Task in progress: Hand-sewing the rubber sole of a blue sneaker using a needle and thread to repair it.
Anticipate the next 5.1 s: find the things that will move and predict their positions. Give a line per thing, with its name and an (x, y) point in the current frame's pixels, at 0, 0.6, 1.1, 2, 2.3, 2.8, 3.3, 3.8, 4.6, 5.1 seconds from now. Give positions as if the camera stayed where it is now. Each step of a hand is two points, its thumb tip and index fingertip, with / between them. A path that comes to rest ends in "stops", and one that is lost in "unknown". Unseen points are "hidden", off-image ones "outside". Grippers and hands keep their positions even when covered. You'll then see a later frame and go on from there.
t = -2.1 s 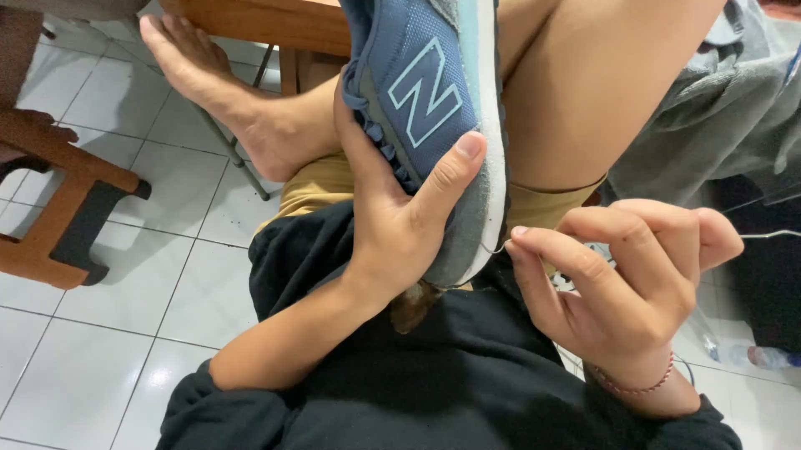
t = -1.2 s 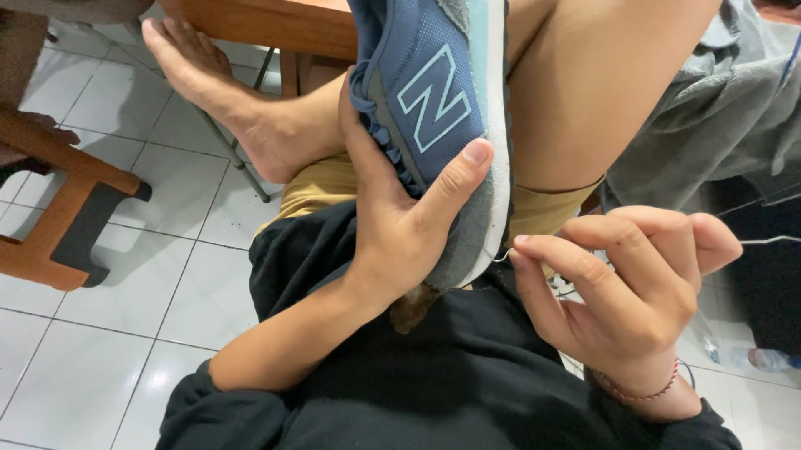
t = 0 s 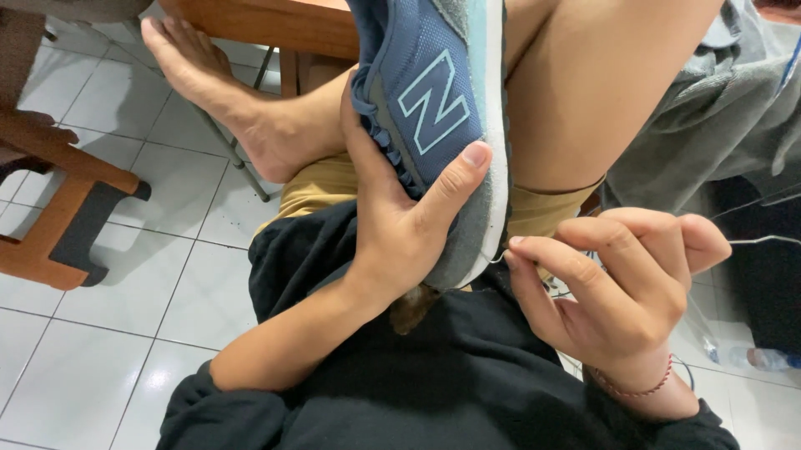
right hand: (514, 235)/(525, 249) (517, 233)/(529, 247) (526, 226)/(535, 232) (518, 232)/(528, 245) (514, 235)/(526, 242) (518, 236)/(529, 247) (517, 242)/(524, 252) (520, 240)/(530, 248) (516, 244)/(530, 253) (521, 241)/(531, 256)

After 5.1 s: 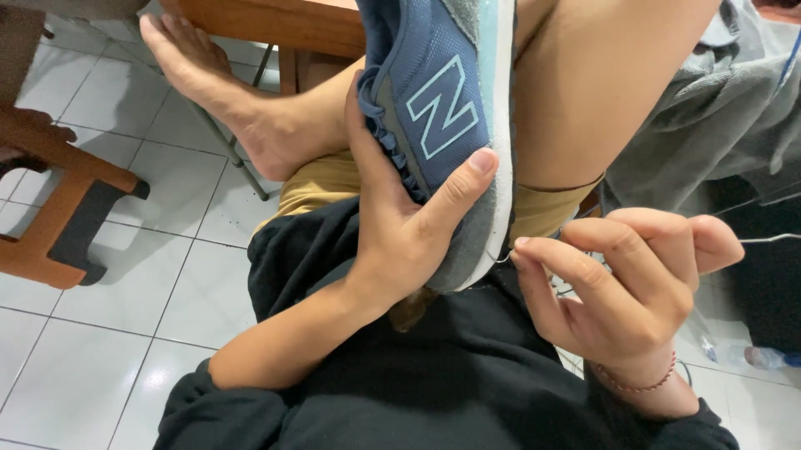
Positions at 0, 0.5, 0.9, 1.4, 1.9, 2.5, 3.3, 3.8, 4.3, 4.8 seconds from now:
double-ended metal hook tool: (643, 247) (643, 249) (640, 249) (643, 248) (648, 247) (599, 249) (607, 253) stops
right hand: (520, 239)/(530, 254) (523, 247)/(529, 256) (517, 243)/(527, 257) (519, 243)/(527, 256) (527, 240)/(535, 257) (550, 244)/(524, 247) (554, 240)/(520, 245) (554, 236)/(518, 245) (559, 238)/(521, 246) (546, 246)/(518, 251)

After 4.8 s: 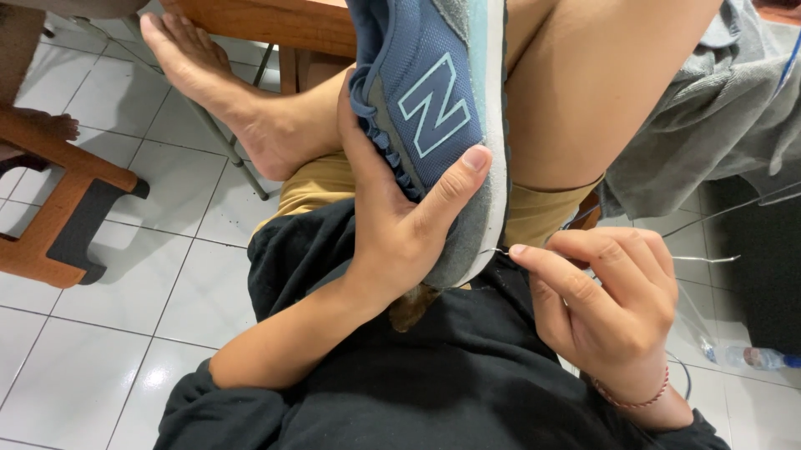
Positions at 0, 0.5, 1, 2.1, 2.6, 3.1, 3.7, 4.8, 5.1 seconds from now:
blue and grey sneaker: (438, 115) (463, 137) (483, 181) (491, 184) stops
double-ended metal hook tool: (608, 255) (607, 260) (629, 247) (655, 258) (654, 256) (647, 252) (642, 242) (698, 164) (707, 170)
left hand: (476, 154)/(360, 70) (479, 196)/(391, 94) (481, 239)/(415, 135) (494, 247)/(421, 138) (491, 247)/(421, 139) (492, 248)/(421, 137) (494, 247)/(420, 134) (496, 250)/(423, 132) (498, 253)/(422, 133)
right hand: (544, 245)/(516, 250) (554, 264)/(546, 272) (569, 248)/(571, 260) (578, 241)/(533, 254) (575, 239)/(538, 252) (567, 236)/(535, 250) (562, 234)/(536, 248) (647, 155)/(614, 137) (673, 151)/(648, 139)

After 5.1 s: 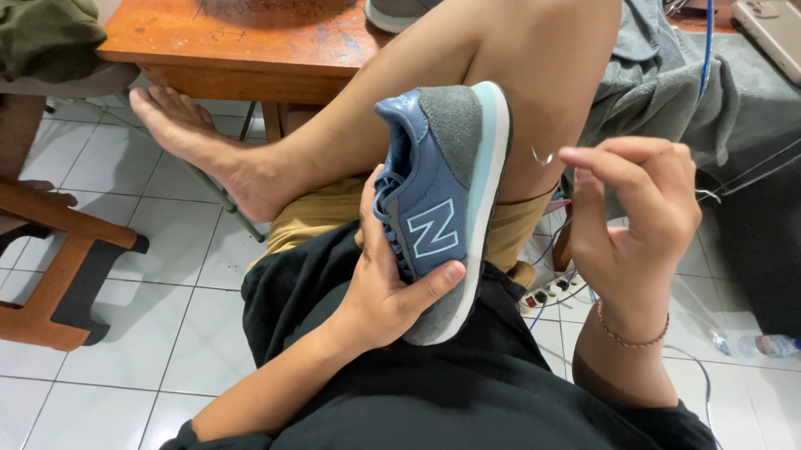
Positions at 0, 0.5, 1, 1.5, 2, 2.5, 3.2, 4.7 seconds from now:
blue and grey sneaker: (444, 210) (431, 210) (406, 199) (374, 206) (377, 206) (380, 204) stops
double-ended metal hook tool: (623, 174) (589, 221) (528, 257) (502, 255) stops
left hand: (456, 268)/(378, 169) (422, 245)/(377, 160) (394, 242)/(387, 188) (311, 206)/(439, 206) (315, 208)/(435, 212) (317, 212)/(431, 211) (320, 213)/(434, 218) (325, 212)/(426, 212)
right hand: (594, 160)/(568, 153) (555, 216)/(554, 214) (500, 251)/(485, 243) (486, 255)/(469, 246) stops

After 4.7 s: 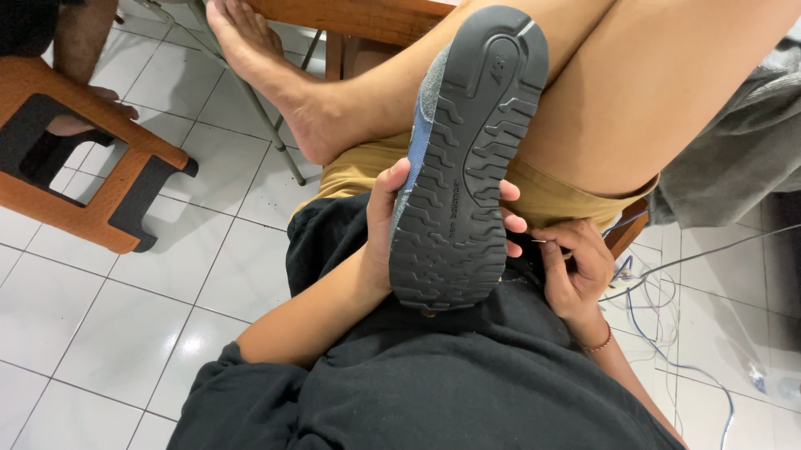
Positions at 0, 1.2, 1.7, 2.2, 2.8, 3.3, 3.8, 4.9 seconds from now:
blue and grey sneaker: (463, 161) (464, 163) (465, 163) (466, 216) (458, 267) (483, 234) (470, 241) (460, 236)
double-ended metal hook tool: (569, 243) (570, 242) (571, 243) (642, 246) (618, 291) (632, 272) (665, 260) (679, 258)
left hand: (399, 162)/(508, 181) (400, 159)/(510, 179) (402, 158)/(503, 173) (410, 172)/(490, 217) (445, 172)/(489, 214) (500, 294)/(514, 170) (463, 286)/(513, 201) (463, 279)/(495, 195)
right hand: (549, 242)/(536, 231) (548, 241)/(535, 231) (548, 241)/(534, 232) (585, 260)/(618, 226) (560, 299)/(562, 235) (552, 274)/(589, 213) (617, 257)/(634, 256) (620, 252)/(626, 252)

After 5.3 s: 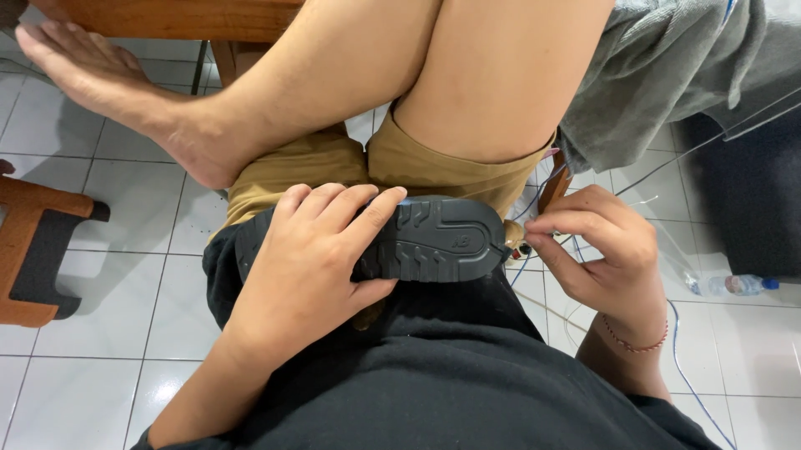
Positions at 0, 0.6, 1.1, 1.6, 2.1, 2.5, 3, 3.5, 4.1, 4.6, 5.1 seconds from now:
double-ended metal hook tool: (583, 219) (583, 217) (580, 218) (581, 215) (568, 214) (569, 205) (563, 202) (563, 198) (563, 198) (562, 199) (576, 201)
left hand: (390, 286)/(397, 193) (389, 286)/(397, 192) (390, 290)/(400, 196) (388, 287)/(397, 195) (395, 293)/(407, 200) stops
right hand: (527, 229)/(533, 225) (527, 224)/(533, 223) (526, 232)/(530, 233) (528, 227)/(532, 224) (513, 221)/(503, 222) (498, 209)/(488, 210) (490, 209)/(484, 213) (494, 202)/(484, 203) (489, 206)/(483, 207) (486, 207)/(481, 213) (489, 210)/(483, 218)

